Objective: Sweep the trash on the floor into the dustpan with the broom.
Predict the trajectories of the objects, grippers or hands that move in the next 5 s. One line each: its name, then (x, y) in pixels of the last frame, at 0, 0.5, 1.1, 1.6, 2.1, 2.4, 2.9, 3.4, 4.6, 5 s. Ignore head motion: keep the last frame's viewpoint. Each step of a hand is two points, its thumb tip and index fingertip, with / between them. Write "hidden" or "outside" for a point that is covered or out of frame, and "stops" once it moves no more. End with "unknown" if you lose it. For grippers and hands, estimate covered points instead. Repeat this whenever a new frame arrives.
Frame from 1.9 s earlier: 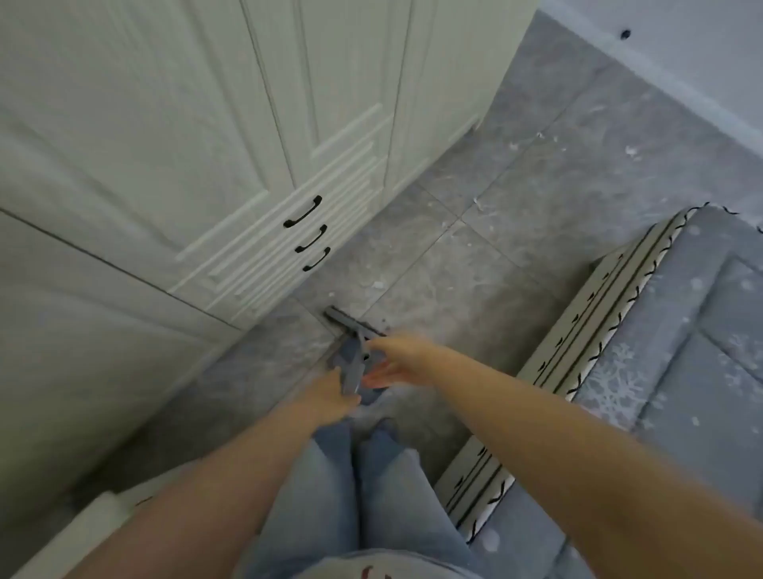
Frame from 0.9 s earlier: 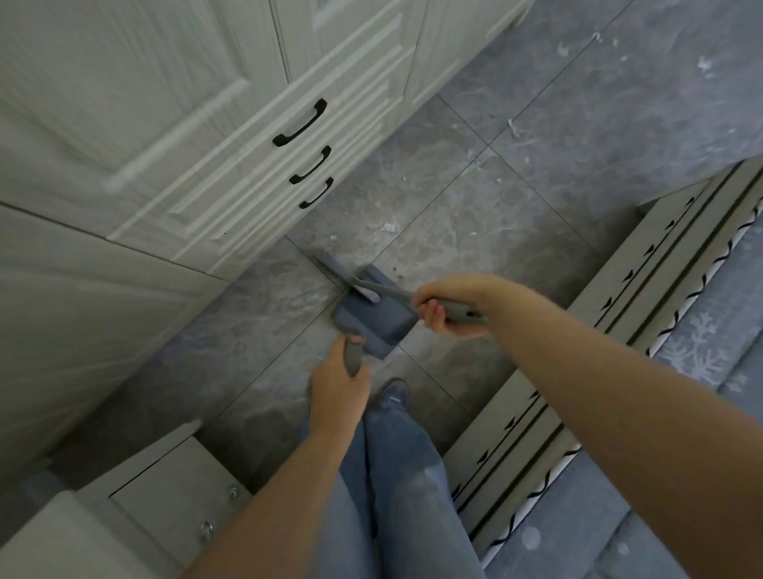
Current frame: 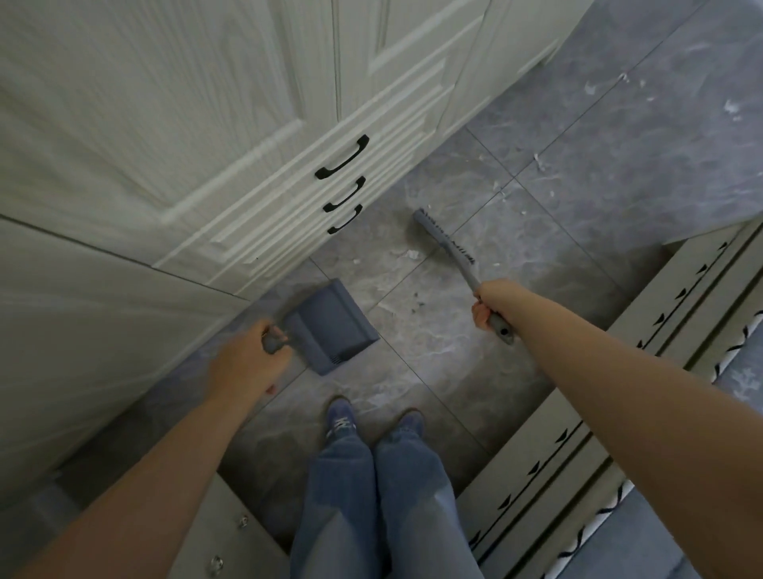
gray long-handled broom: (464, 267) (387, 315) (420, 343) (389, 362) (414, 358) (351, 367) (383, 353) (321, 382) (383, 343) (459, 262)
gray long-handled dustpan: (329, 327) (327, 320) (316, 335) (311, 348) (302, 358) (292, 365) (270, 367) (257, 368) (282, 340) (336, 291)
left hand: (285, 339)/(281, 346) (290, 328)/(286, 348) (280, 344)/(274, 353) (272, 369)/(264, 376) (251, 375)/(246, 385) (238, 376)/(234, 385) (217, 385)/(212, 401) (219, 387)/(216, 393) (244, 352)/(240, 366) (305, 278)/(298, 291)
right hand: (479, 300)/(478, 302) (414, 379)/(403, 376) (439, 411)/(442, 389) (395, 429)/(384, 416) (417, 428)/(415, 408) (353, 442)/(346, 433) (377, 414)/(368, 412) (351, 444)/(339, 450) (415, 416)/(413, 412) (476, 315)/(477, 313)

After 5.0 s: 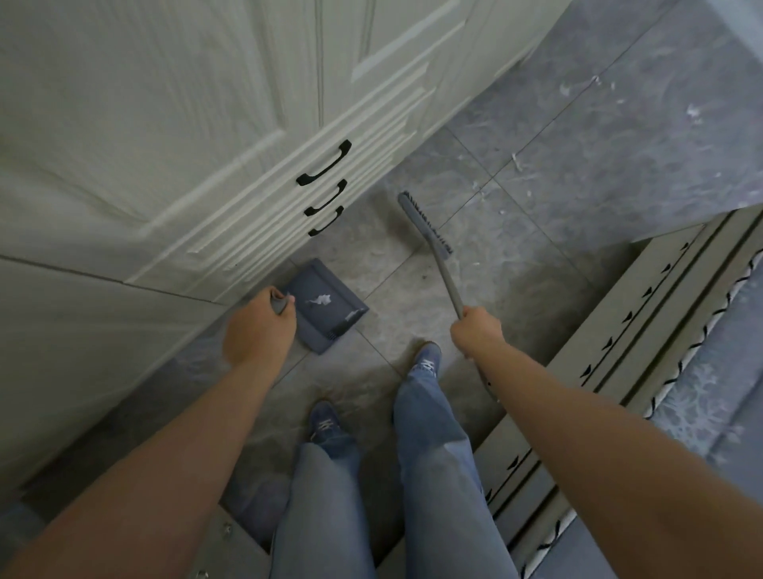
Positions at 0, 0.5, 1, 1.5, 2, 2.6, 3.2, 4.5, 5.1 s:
gray long-handled broom: (444, 272) (437, 217) (423, 274) (436, 269) (506, 265) (558, 290) (586, 271) (525, 248) (550, 369)
gray long-handled dustpan: (321, 306) (354, 272) (360, 270) (357, 269) (420, 245) (537, 247) (550, 237) (519, 194) (549, 240)
left hand: (288, 294)/(282, 307) (306, 274)/(305, 295) (312, 280)/(314, 291) (310, 268)/(308, 281) (388, 236)/(379, 243) (524, 219)/(509, 221) (529, 219)/(517, 225) (502, 182)/(492, 186) (546, 227)/(535, 225)
right hand: (460, 326)/(461, 322) (455, 261)/(461, 257) (498, 321)/(480, 316) (448, 324)/(446, 323) (528, 338)/(515, 334) (557, 342)/(546, 343) (596, 296)/(583, 298) (511, 283)/(500, 283) (521, 385)/(522, 396)

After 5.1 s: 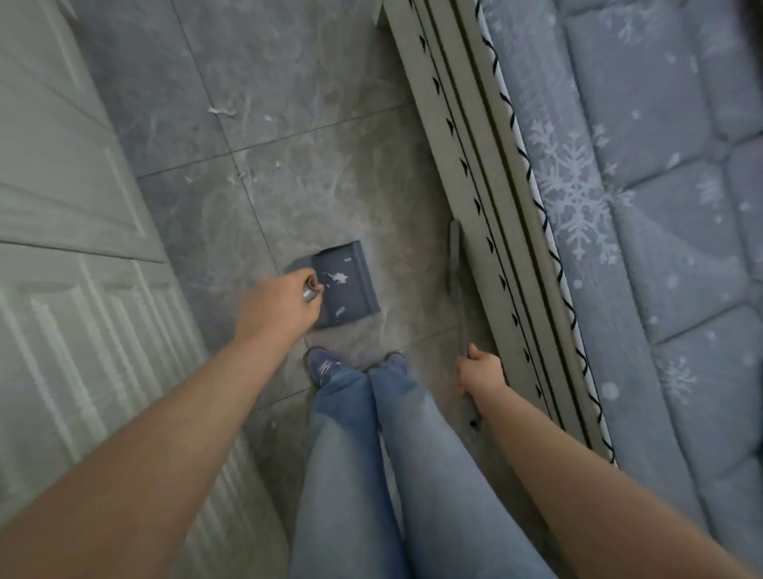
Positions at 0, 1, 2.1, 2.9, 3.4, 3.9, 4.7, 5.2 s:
gray long-handled broom: (460, 310) (428, 331) (299, 502) (354, 527) (352, 357) (353, 235) (280, 381) (314, 454)
gray long-handled dustpan: (336, 285) (382, 331) outside outside (287, 455) (251, 288) (288, 473) (312, 532)
left hand: (320, 286)/(313, 289) (341, 347)/(332, 353) outside outside (274, 521)/(277, 524) (240, 358)/(255, 371) (319, 563)/(334, 567) outside
right hand: (460, 363)/(469, 351) (456, 386)/(445, 381) (369, 493)/(364, 479) (429, 531)/(419, 519) (413, 377)/(410, 380) (397, 264)/(397, 262) (357, 353)/(359, 347) (353, 425)/(362, 411)

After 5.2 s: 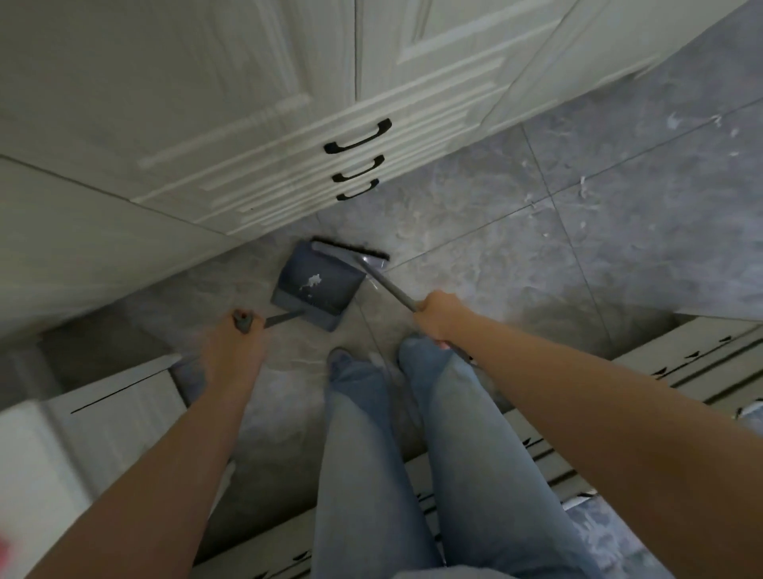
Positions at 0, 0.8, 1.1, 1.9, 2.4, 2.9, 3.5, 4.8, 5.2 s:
gray long-handled broom: (387, 284) (441, 247) (461, 240) (661, 253) (625, 248) (639, 232) (676, 154) (665, 228) (662, 296)
gray long-handled dustpan: (316, 288) (367, 251) (399, 237) (568, 195) (599, 190) (602, 180) (585, 122) (649, 128) (682, 191)
left hand: (256, 313)/(254, 323) (321, 262)/(313, 279) (356, 235)/(342, 245) (539, 165)/(521, 175) (581, 146)/(561, 151) (573, 151)/(553, 156) (547, 119)/(538, 126) (622, 126)/(612, 126) (676, 169)/(664, 165)
right hand: (424, 318)/(427, 325) (470, 302)/(468, 305) (479, 288)/(476, 296) (650, 309)/(644, 304) (623, 298)/(606, 298) (641, 304)/(620, 297) (657, 197)/(648, 203) (633, 257)/(621, 259) (630, 291)/(617, 296)

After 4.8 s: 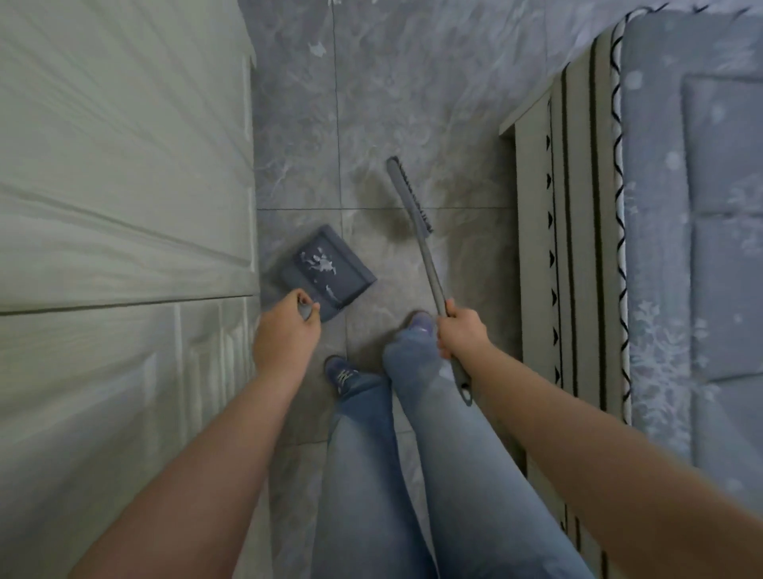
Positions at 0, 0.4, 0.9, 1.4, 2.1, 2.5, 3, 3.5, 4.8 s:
gray long-handled broom: (428, 263) (488, 272) (550, 289) (506, 248) (435, 181) (489, 113) (416, 70) (482, 78) outside
gray long-handled dustpan: (325, 272) (400, 247) (493, 219) (490, 194) (413, 106) (374, 48) (390, 40) (409, 27) outside
left hand: (313, 302)/(309, 312) (377, 253)/(367, 253) (468, 214)/(454, 217) (476, 202)/(463, 206) (392, 119)/(383, 122) (344, 63)/(338, 71) (342, 28)/(333, 35) (360, 43)/(352, 50) outside
right hand: (443, 321)/(439, 314) (472, 310)/(470, 310) (544, 327)/(540, 322) (490, 304)/(492, 291) (410, 219)/(405, 214) (475, 148)/(475, 139) (408, 122)/(405, 111) (467, 110)/(462, 119) outside

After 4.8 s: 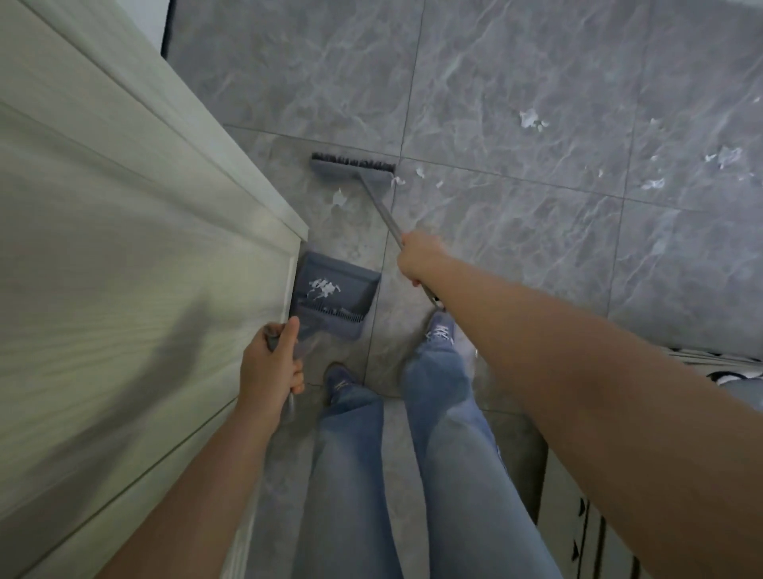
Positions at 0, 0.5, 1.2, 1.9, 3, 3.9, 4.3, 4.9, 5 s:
gray long-handled broom: (381, 210) (412, 274) (490, 195) (491, 223) (507, 99) (525, 11) outside (588, 7) (586, 10)
gray long-handled dustpan: (334, 296) (346, 262) (407, 191) (431, 190) (454, 40) outside outside outside outside
left hand: (296, 318)/(290, 341) (330, 286)/(321, 307) (379, 204)/(363, 225) (399, 197)/(386, 214) outside/(416, 20) outside outside outside outside
right hand: (404, 254)/(405, 247) (471, 320)/(456, 319) (501, 246)/(495, 247) (496, 276)/(483, 272) (503, 140)/(499, 131) (528, 58)/(520, 50) (639, 41)/(629, 47) (585, 55)/(587, 39) (583, 54)/(565, 55)

